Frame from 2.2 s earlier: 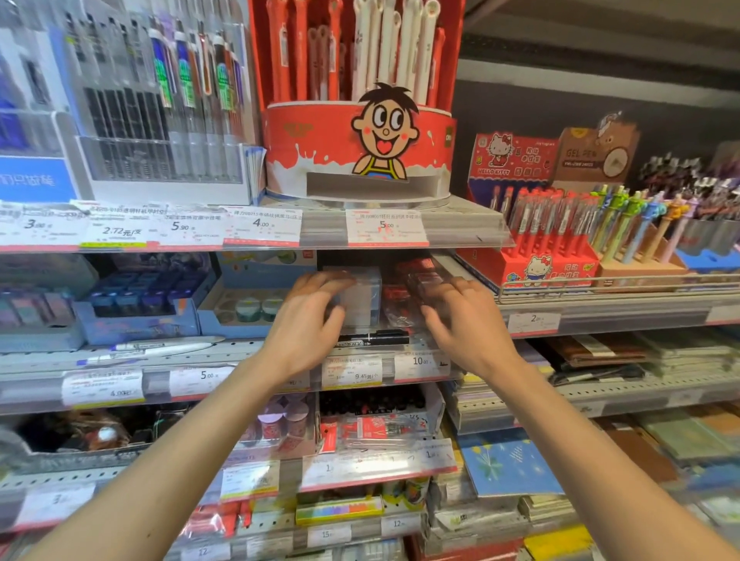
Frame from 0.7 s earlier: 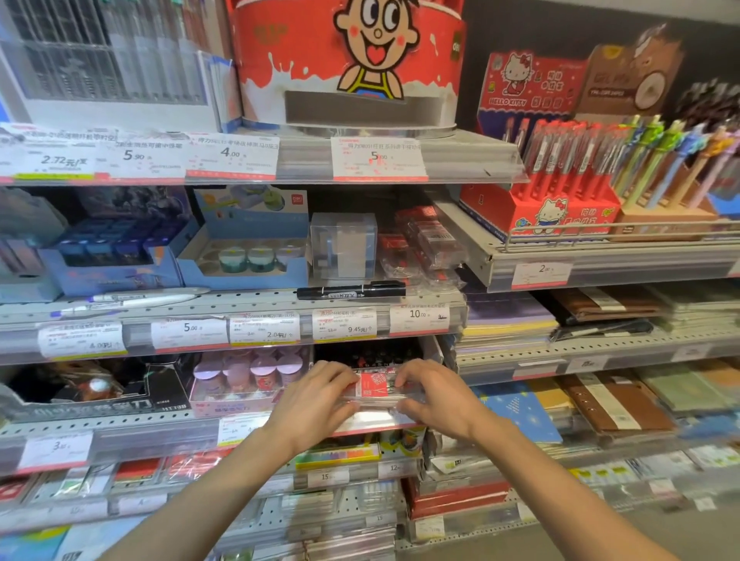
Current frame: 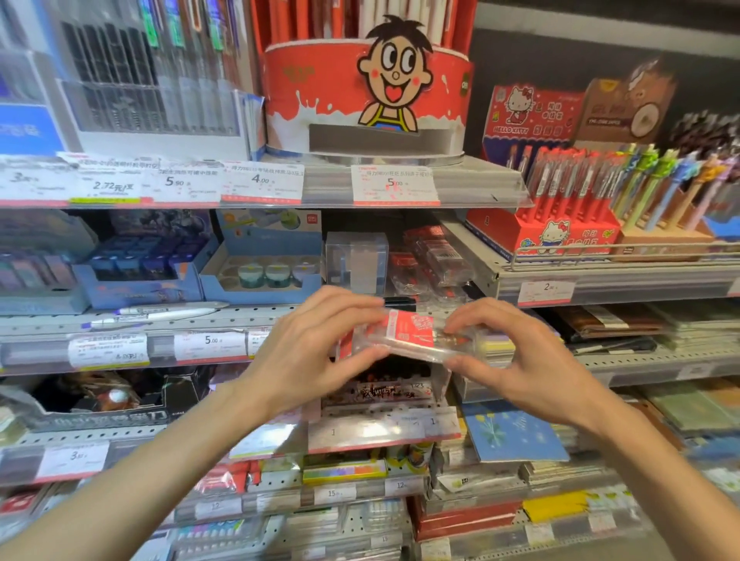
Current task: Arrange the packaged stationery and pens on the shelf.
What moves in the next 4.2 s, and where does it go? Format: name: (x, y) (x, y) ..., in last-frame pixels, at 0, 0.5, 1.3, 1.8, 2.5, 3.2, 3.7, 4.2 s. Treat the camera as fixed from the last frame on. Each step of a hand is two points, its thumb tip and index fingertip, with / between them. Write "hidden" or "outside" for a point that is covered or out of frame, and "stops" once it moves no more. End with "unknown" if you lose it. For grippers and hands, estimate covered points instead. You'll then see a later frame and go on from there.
clear stationery pack with red label: (405, 335) (421, 256) (408, 256) stops
black marker pen: (395, 303) (395, 303) (395, 303) (395, 303) (368, 291) (389, 435) (386, 411) (375, 396)
left hand: (382, 350)/(381, 310) (332, 267)/(351, 243) (322, 279)/(350, 242) (324, 300)/(330, 290) (349, 305)/(343, 291) (357, 424)/(358, 404) (336, 403)/(336, 374) (326, 405)/(331, 375)
right hand: (447, 361)/(446, 334) (430, 267)/(448, 259) (406, 270)/(408, 268) (418, 304)/(418, 290) (404, 297)/(409, 285) (430, 432)/(432, 419) (409, 410)/(418, 410) (384, 373)/(398, 375)

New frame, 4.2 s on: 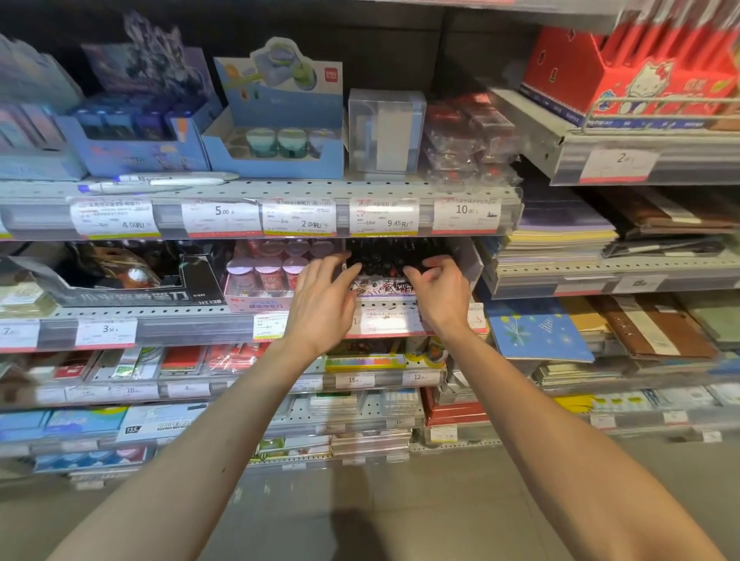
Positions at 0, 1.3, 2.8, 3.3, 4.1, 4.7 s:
white pen with purple accents: (133, 185) (133, 185) (129, 185) (133, 182) outside outside
left hand: (348, 293)/(353, 264) (313, 329)/(309, 304) (88, 172)/(100, 188) (96, 172)/(105, 177) outside outside
right hand: (410, 264)/(424, 268) (395, 338)/(399, 316) (137, 181)/(148, 169) (138, 181)/(140, 179) outside outside

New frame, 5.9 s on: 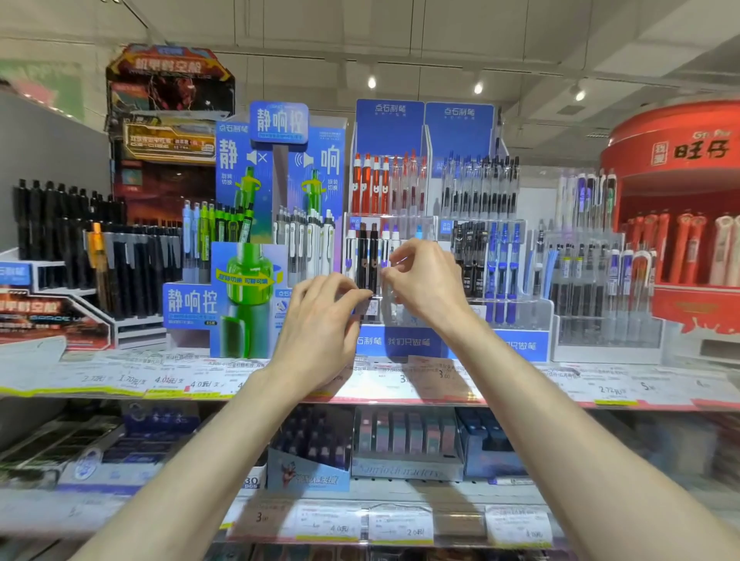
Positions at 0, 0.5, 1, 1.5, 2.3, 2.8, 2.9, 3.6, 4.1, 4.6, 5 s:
white pen with purple accents: (515, 480) (515, 480) (515, 480) (515, 480) (519, 482) (523, 484) (525, 478) (499, 489) (408, 388) (423, 247) (403, 250)
left hand: (353, 319)/(365, 292) (353, 319)/(365, 291) (370, 346)/(372, 317) (443, 496)/(444, 476) (506, 477)/(504, 469) (504, 474)/(507, 470) (504, 473)/(505, 465) (489, 491)/(490, 490) (398, 380)/(406, 367) (368, 324)/(373, 297) (364, 322)/(372, 298)
right hand: (383, 265)/(390, 259) (380, 271)/(388, 266) (428, 320)/(424, 305) (592, 516)/(583, 506) (568, 483)/(567, 493) (562, 481)/(553, 481) (565, 475)/(555, 475) (549, 503)/(537, 496) (415, 406)/(415, 391) (417, 247)/(425, 242) (397, 239)/(405, 238)

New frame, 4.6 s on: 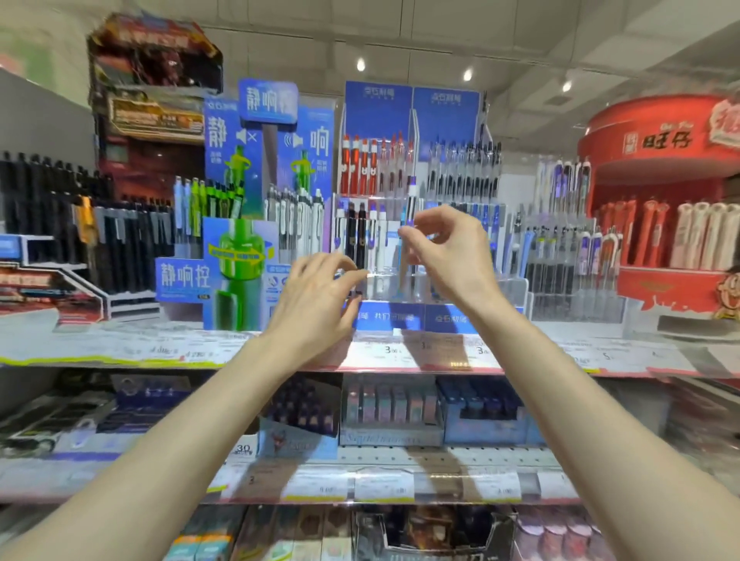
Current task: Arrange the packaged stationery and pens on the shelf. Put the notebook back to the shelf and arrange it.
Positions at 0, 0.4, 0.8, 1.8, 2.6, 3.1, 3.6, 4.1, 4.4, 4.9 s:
white pen with purple accents: (408, 226) (390, 229) (386, 240) (384, 244) (383, 266) hidden hidden hidden hidden hidden
left hand: (356, 299)/(360, 274) (352, 297)/(360, 274) (352, 295)/(360, 271) (354, 296)/(361, 270) (380, 448)/(384, 415) outside outside outside outside outside
right hand: (402, 226)/(410, 221) (384, 219)/(391, 218) (380, 238)/(390, 232) (384, 261)/(389, 250) (483, 446)/(480, 426) outside outside outside outside outside

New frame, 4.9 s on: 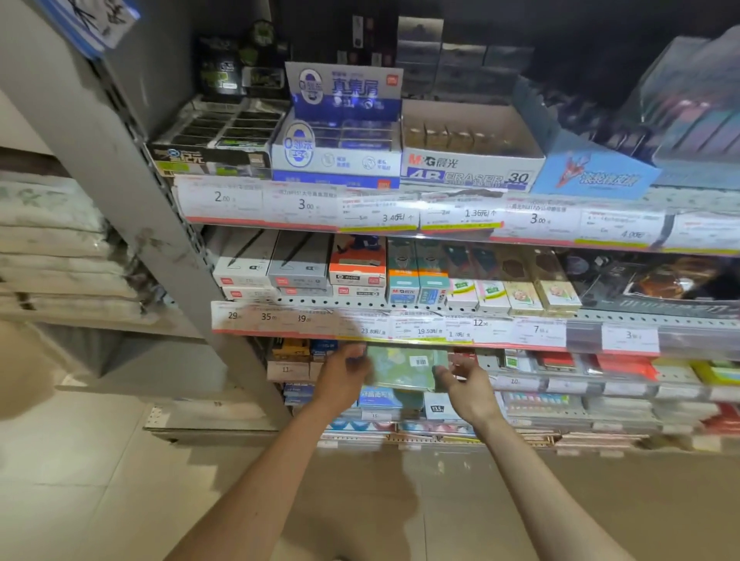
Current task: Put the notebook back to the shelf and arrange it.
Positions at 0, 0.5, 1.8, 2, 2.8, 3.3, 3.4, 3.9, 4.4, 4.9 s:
green floral notebook with price sticker: (402, 368) (411, 378) (503, 459) (618, 491) outside outside outside outside outside outside
left hand: (367, 365)/(370, 360) (377, 367)/(372, 356) (453, 449)/(454, 435) (531, 465)/(535, 447) outside outside outside outside outside outside
right hand: (439, 366)/(448, 362) (442, 398)/(446, 383) (524, 482)/(532, 473) (606, 495)/(615, 482) outside outside outside outside outside outside

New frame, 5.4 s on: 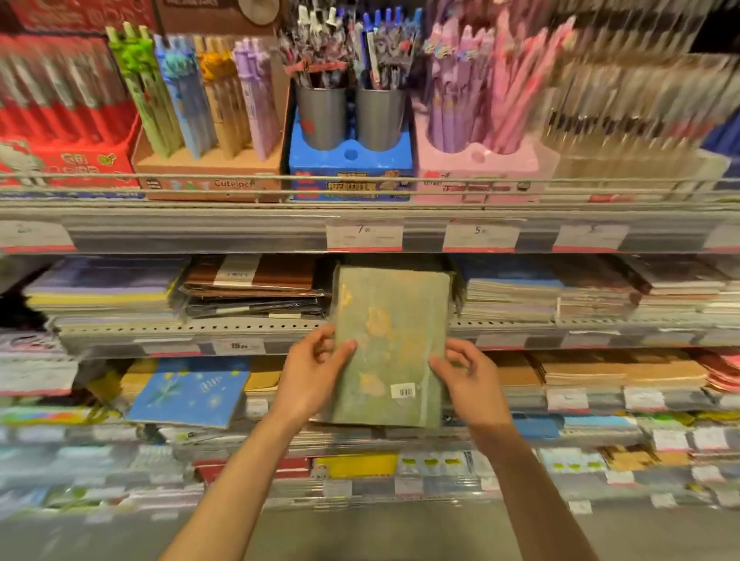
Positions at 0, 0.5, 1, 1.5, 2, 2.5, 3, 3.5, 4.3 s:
green floral notebook with price sticker: (391, 346) (396, 305) (396, 290) (393, 282) (395, 272) stops
green floral notebook: (436, 384) (436, 384) (436, 384) (436, 384) (436, 384) (436, 384) (436, 384) (443, 381) (457, 412)
left hand: (353, 343)/(350, 330) (354, 330)/(340, 293) (357, 298)/(346, 277) (370, 299)/(350, 267) (373, 285)/(351, 269) (361, 308)/(344, 280) (394, 379)/(395, 372) (416, 379)/(409, 365) (434, 401)/(422, 394)
right hand: (431, 361)/(433, 345) (435, 289)/(433, 289) (436, 305)/(445, 289) (416, 299)/(437, 269) (418, 283)/(433, 270) (425, 303)/(441, 271) (515, 385)/(510, 376) (473, 387)/(476, 382) (494, 438)/(492, 434)

